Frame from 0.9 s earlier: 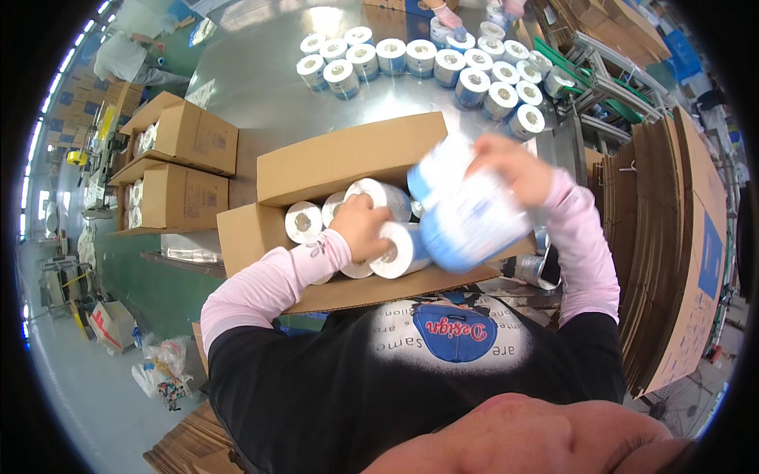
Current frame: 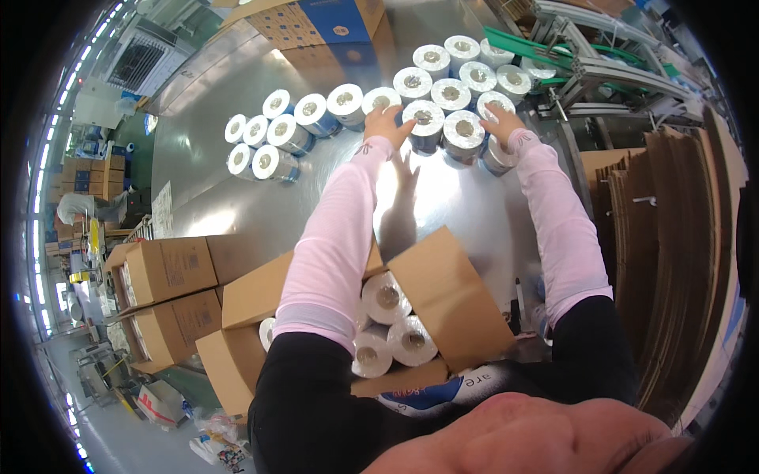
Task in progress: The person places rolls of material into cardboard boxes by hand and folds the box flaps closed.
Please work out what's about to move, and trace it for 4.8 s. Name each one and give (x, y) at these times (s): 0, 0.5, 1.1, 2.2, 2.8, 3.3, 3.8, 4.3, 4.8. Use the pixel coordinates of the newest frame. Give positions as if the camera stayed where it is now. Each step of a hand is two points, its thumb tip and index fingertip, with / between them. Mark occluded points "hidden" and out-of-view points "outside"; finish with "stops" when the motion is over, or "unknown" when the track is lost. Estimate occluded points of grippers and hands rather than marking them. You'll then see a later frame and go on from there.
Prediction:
open cardboard box: (356, 326) (356, 326) (356, 326) (356, 326) (356, 326) (356, 326) (356, 326) (356, 326) (364, 342)
blue-wrapped paper roll: (381, 107) (388, 129) (228, 322) hidden (267, 345) stops
blue-wrapped paper roll: (423, 124) (410, 166) (260, 346) hidden (287, 417) stops
blue-wrapped paper roll: (464, 135) (446, 180) (428, 181) (336, 329) stops
blue-wrapped paper roll: (495, 111) (475, 149) (491, 157) (297, 362) stops
blue-wrapped paper roll: (498, 158) (498, 158) (498, 158) (520, 198) (465, 183) (447, 221) (455, 162) (429, 350) (449, 371)
blue-wrapped paper roll: hidden (492, 126) (492, 126) (492, 126) (483, 142) (474, 185) (516, 172) (400, 295) (440, 326)
blue-wrapped paper roll: hidden hidden hidden (384, 99) (380, 94) (378, 149) (267, 283) (339, 340) (375, 334)
blue-wrapped paper roll: hidden hidden hidden (415, 127) (406, 125) (397, 191) (333, 241) (375, 371) (394, 372)
left hand: (413, 123)/(398, 106) (406, 153)/(404, 140) (245, 298)/(246, 261) (316, 197)/(311, 181) (402, 115)/(403, 99) (391, 177)/(389, 165) (263, 276)/(265, 252) (317, 382)/(304, 347) (259, 401)/(249, 376)
right hand: (481, 123)/(484, 105) (446, 175)/(452, 158) (512, 160)/(492, 144) (526, 194)/(533, 187) (469, 171)/(461, 154) (456, 211)/(454, 196) (498, 193)/(486, 169) (425, 354)/(406, 340) (495, 316)/(505, 312)

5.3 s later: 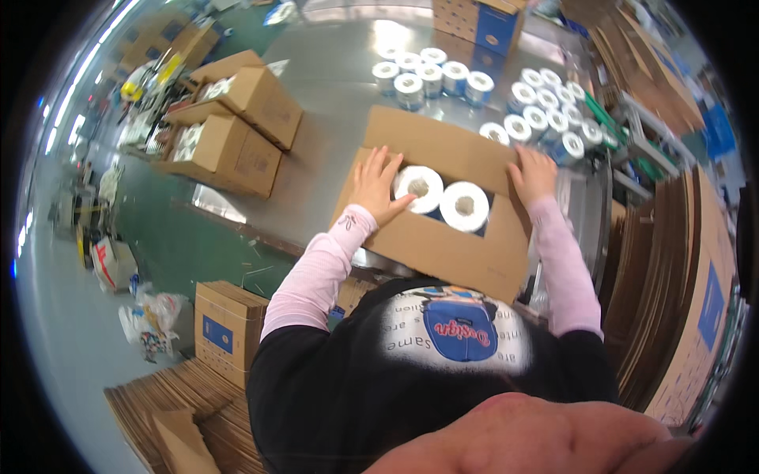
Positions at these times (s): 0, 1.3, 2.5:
open cardboard box: (439, 204) (292, 67) (287, 40)
flattened cardboard box with blue label: (706, 302) (706, 302) (691, 307)
left hand: (408, 195)/(396, 154) (389, 241)/(388, 222) (426, 256)/(428, 245)
right hand: (515, 167)/(519, 154) (342, 136)/(336, 118) (670, 330)/(670, 326)

